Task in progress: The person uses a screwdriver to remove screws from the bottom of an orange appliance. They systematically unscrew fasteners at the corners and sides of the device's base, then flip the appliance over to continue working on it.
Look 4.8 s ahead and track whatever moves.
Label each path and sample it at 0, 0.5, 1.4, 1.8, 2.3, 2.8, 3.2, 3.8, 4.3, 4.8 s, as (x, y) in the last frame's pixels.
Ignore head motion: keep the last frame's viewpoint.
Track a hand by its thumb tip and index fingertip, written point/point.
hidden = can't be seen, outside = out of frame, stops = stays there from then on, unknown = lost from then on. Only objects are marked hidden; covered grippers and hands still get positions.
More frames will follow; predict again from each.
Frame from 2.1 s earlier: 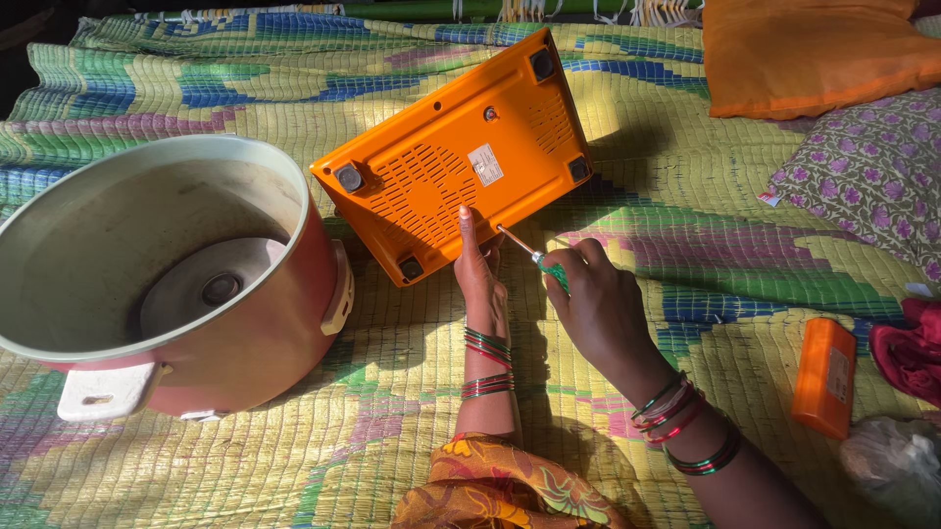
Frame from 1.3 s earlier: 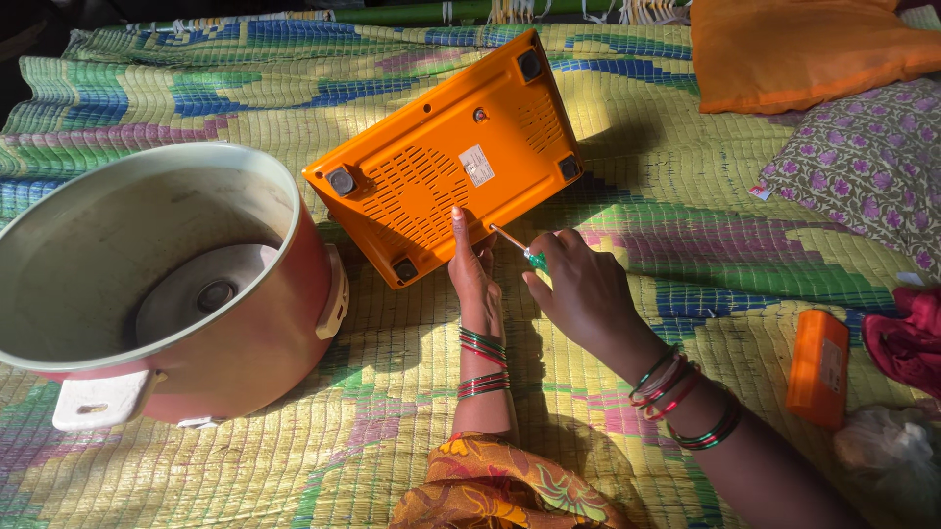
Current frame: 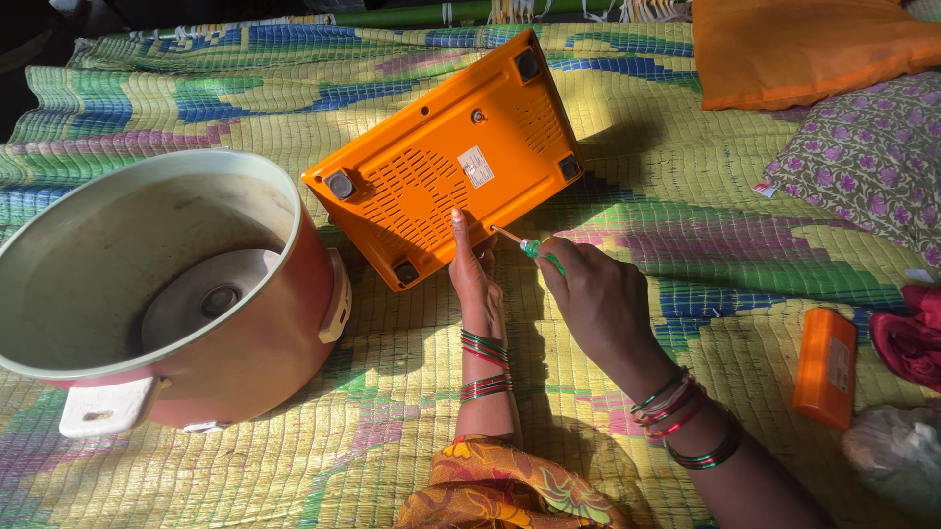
right hand: (543, 265)/(551, 254) (551, 277)/(545, 252) (559, 285)/(550, 260) (549, 278)/(564, 245) (552, 282)/(552, 248) (552, 274)/(550, 245) (557, 278)/(555, 248) (564, 289)/(548, 263) (553, 287)/(541, 271) (563, 269)/(548, 253)

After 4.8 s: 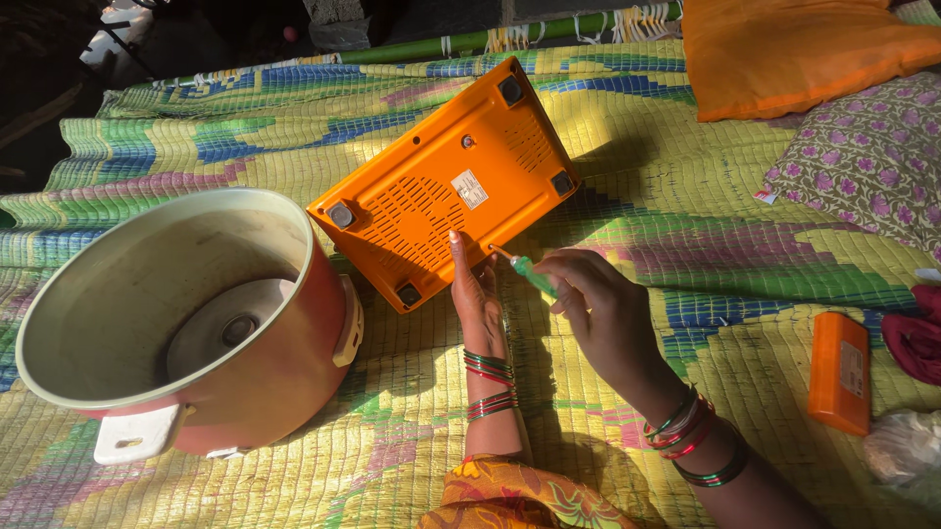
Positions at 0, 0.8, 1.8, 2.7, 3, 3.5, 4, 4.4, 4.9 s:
right hand: (559, 280)/(543, 266) (548, 294)/(532, 276) (540, 301)/(558, 282) (544, 287)/(538, 260) (555, 307)/(539, 281) (537, 296)/(527, 278) (531, 307)/(544, 279) (545, 308)/(529, 290) (534, 302)/(530, 274)

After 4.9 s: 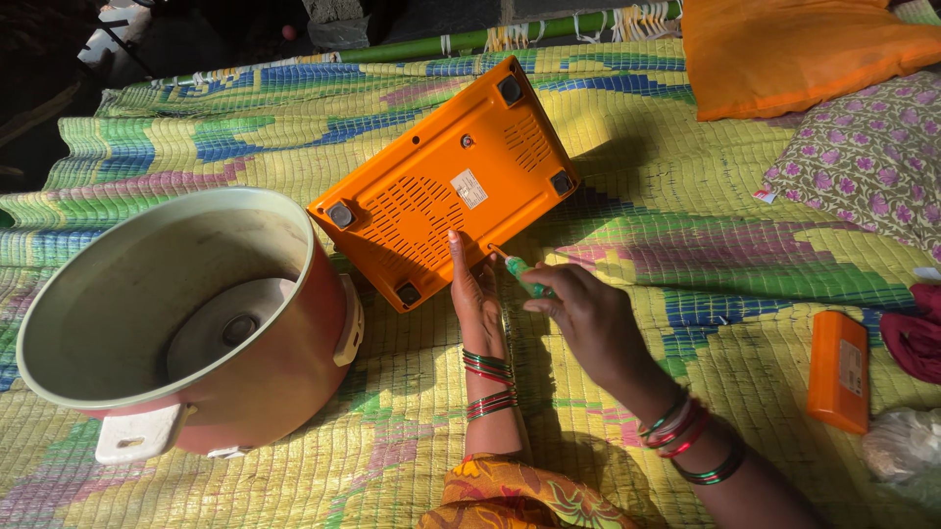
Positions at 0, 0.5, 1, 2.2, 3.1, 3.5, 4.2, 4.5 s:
orange and white appliance: (444, 184) (442, 182) (446, 181) (445, 191) (457, 195) (459, 197) (429, 189) (430, 192)
green-handled screwdriver: (519, 269) (522, 269) (523, 269) (504, 270) (513, 285) (515, 288) (565, 302) (581, 305)
left hand: (451, 241)/(469, 236) (449, 239)/(471, 238) (456, 242)/(470, 237) (452, 248)/(460, 241) (457, 243)/(477, 244) (459, 245)/(481, 245) (419, 249)/(427, 236) (417, 249)/(428, 237)
right hand: (535, 302)/(531, 274) (541, 312)/(531, 291) (561, 304)/(545, 264) (540, 314)/(519, 272) (526, 308)/(534, 296) (517, 310)/(533, 310) (588, 333)/(598, 318) (607, 336)/(614, 307)

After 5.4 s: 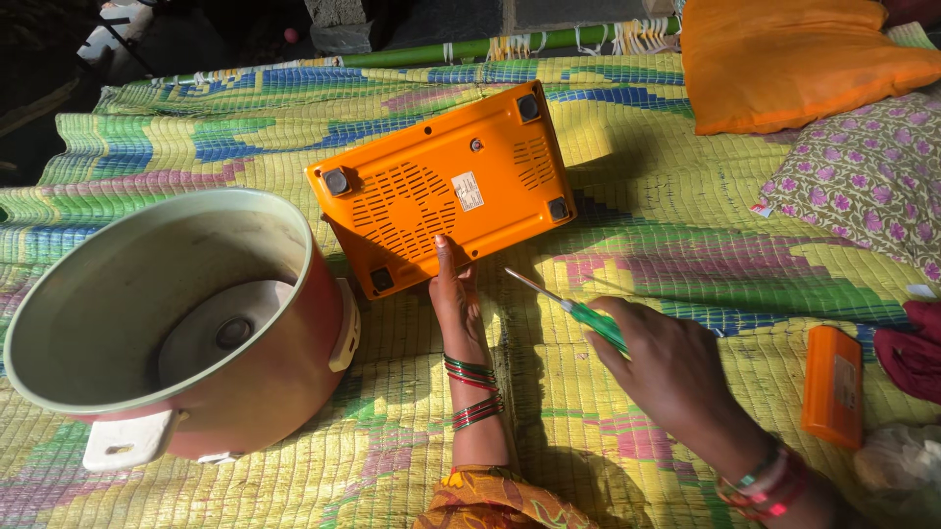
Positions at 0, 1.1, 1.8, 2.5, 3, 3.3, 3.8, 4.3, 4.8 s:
orange and white appliance: (444, 190) (448, 189) (447, 191) (450, 190) (451, 192) (451, 190) (452, 191) (456, 190) (462, 196)
green-handled screwdriver: (569, 307) (507, 271) (500, 279) (506, 276) (503, 281) (502, 289) (500, 263) (497, 266) (510, 273)
left hand: (436, 244)/(455, 247) (441, 243)/(464, 258) (441, 245)/(463, 255) (447, 242)/(464, 251) (449, 242)/(465, 248) (447, 244)/(464, 248) (451, 243)/(468, 244) (454, 243)/(464, 243) (463, 246)/(466, 241)
right hand: (593, 338)/(597, 303) (513, 289)/(529, 278) (511, 311)/(510, 275) (518, 299)/(525, 277) (509, 307)/(516, 280) (504, 323)/(515, 288) (511, 282)/(525, 276) (529, 292)/(528, 285) (532, 288)/(532, 285)

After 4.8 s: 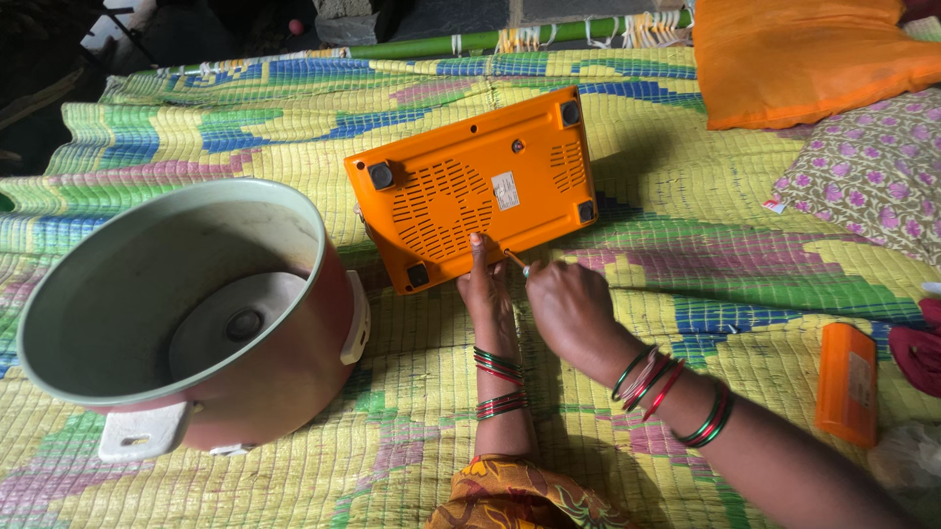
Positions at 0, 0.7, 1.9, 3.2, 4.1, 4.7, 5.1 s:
orange and white appliance: (475, 190) (472, 194) (460, 214) (482, 220) (491, 224) (482, 228) (482, 228)
green-handled screwdriver: (523, 267) (527, 281) (750, 309) (715, 313) (721, 313) (760, 315) (787, 318)
small metal screw: hidden hidden hidden hidden hidden (712, 327) (733, 327)
left hand: (475, 240)/(478, 235) (469, 244)/(478, 246) (452, 270)/(469, 255) (506, 274)/(517, 263) (513, 259)/(504, 240) (689, 278)/(693, 265) (727, 329)/(729, 319)
right hand: (546, 283)/(546, 280) (530, 302)/(545, 292) (746, 325)/(756, 318) (721, 328)/(732, 323) (725, 326)/(735, 317) (723, 337)/(718, 327) (746, 335)/(741, 323)

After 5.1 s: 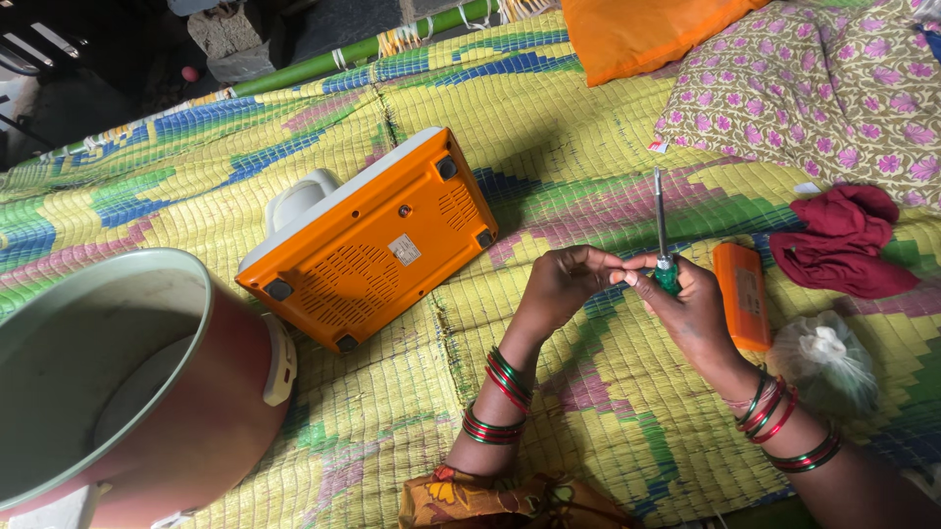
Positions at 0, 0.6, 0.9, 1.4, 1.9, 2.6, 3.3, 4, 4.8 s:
green-handled screwdriver: (663, 253) (621, 264) (588, 281) (585, 282) (587, 282) (585, 286) (587, 295) (585, 289) (585, 286)
small metal screw: (622, 273) (549, 227) (511, 218) (511, 220) (515, 220) (518, 222) (522, 226) (522, 218) (529, 213)
left hand: (617, 277)/(618, 267) (539, 232)/(544, 220) (499, 222)/(505, 211) (505, 223)/(510, 209) (509, 224)/(512, 210) (509, 225)/(517, 215) (515, 228)/(529, 227) (513, 222)/(527, 213) (522, 219)/(535, 210)
right hand: (632, 278)/(628, 268) (623, 287)/(612, 268) (609, 316)/(598, 272) (603, 315)/(596, 273) (603, 316)/(597, 274) (605, 319)/(597, 276) (607, 331)/(596, 288) (602, 315)/(584, 287) (604, 311)/(588, 286)

